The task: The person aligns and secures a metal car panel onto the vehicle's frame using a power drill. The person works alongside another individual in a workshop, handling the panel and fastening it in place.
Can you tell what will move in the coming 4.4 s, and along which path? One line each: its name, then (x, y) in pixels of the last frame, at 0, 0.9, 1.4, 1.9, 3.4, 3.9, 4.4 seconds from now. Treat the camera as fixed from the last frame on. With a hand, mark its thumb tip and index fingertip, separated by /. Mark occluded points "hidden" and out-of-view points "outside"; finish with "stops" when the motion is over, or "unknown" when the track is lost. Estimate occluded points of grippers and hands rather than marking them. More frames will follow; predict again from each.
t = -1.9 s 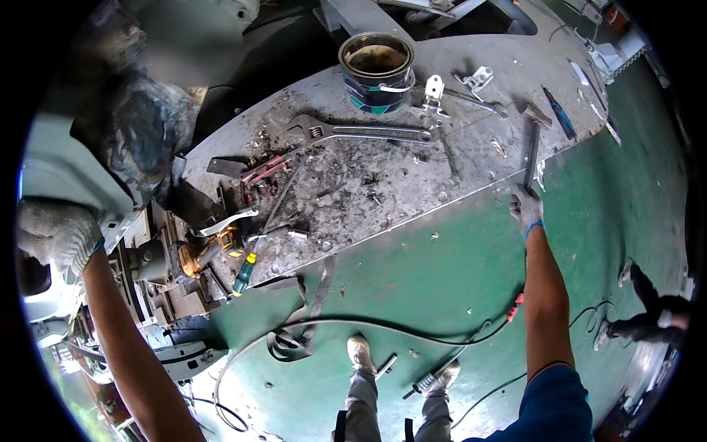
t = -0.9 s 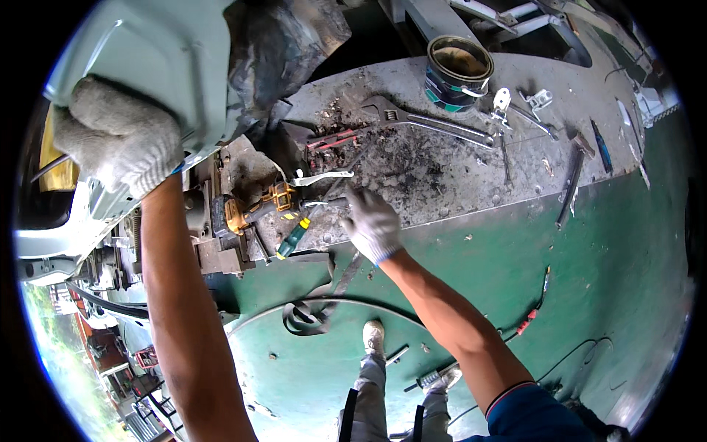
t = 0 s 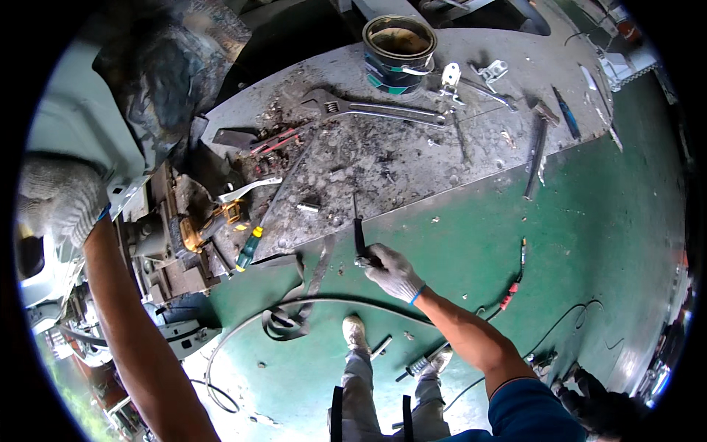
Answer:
black-handled socket wrench: (359, 234) (405, 320) (406, 304) (380, 310) (476, 146) (491, 141) (489, 146)
small chrome socket: (308, 209) (316, 223) (321, 232) (309, 268) (433, 117) (460, 107) (460, 112)
right hand: (367, 268)/(366, 255) (418, 327)/(417, 322) (424, 326)/(423, 306) (399, 334)/(397, 312) (492, 143)/(489, 148) (503, 140)/(498, 145) (503, 145)/(495, 148)

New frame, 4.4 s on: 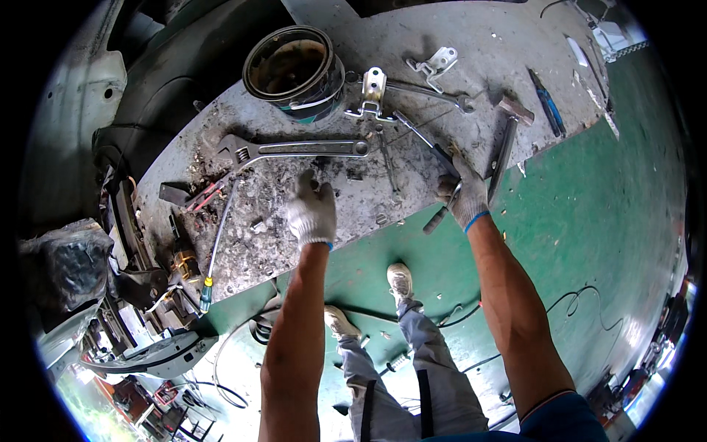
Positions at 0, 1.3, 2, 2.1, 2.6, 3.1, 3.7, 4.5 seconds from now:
black-handled socket wrench: (442, 156) (468, 151) (466, 156) (464, 156) (453, 156) (458, 141) hidden hidden
left hand: (325, 184)/(313, 173) (335, 184)/(326, 186) (264, 214)/(260, 215) (266, 202)/(264, 202) (328, 315)/(328, 310) (330, 403)/(328, 401) (366, 428)/(369, 423) (315, 422)/(316, 416)
right hand: (456, 157)/(448, 158) (465, 151)/(456, 161) (465, 154)/(459, 168) (463, 152)/(455, 168) (457, 155)/(449, 166) (455, 138)/(443, 145) (333, 245)/(338, 232) unknown

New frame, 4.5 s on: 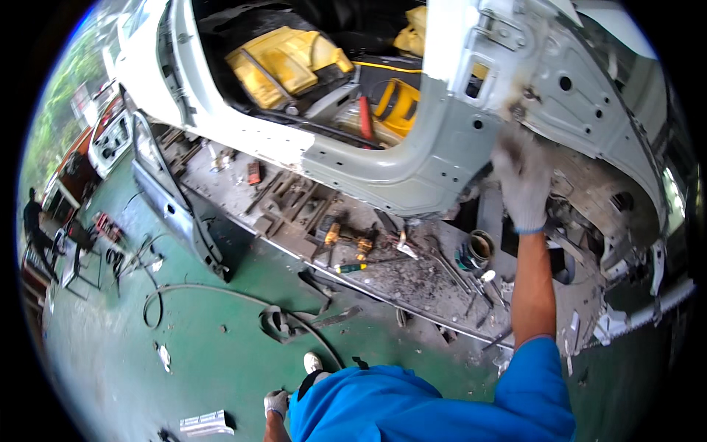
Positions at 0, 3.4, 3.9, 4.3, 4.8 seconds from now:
left hand: (285, 391)/(285, 390) (394, 161)/(384, 160) stops

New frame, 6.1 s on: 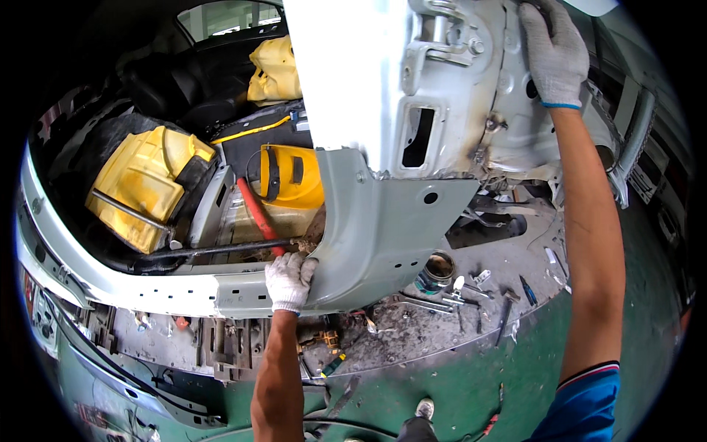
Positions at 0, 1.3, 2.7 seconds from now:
left hand: (314, 262)/(303, 262) (303, 261)/(295, 254) (295, 265)/(278, 261)
right hand: (532, 7)/outside (524, 3)/outside (520, 19)/(527, 18)

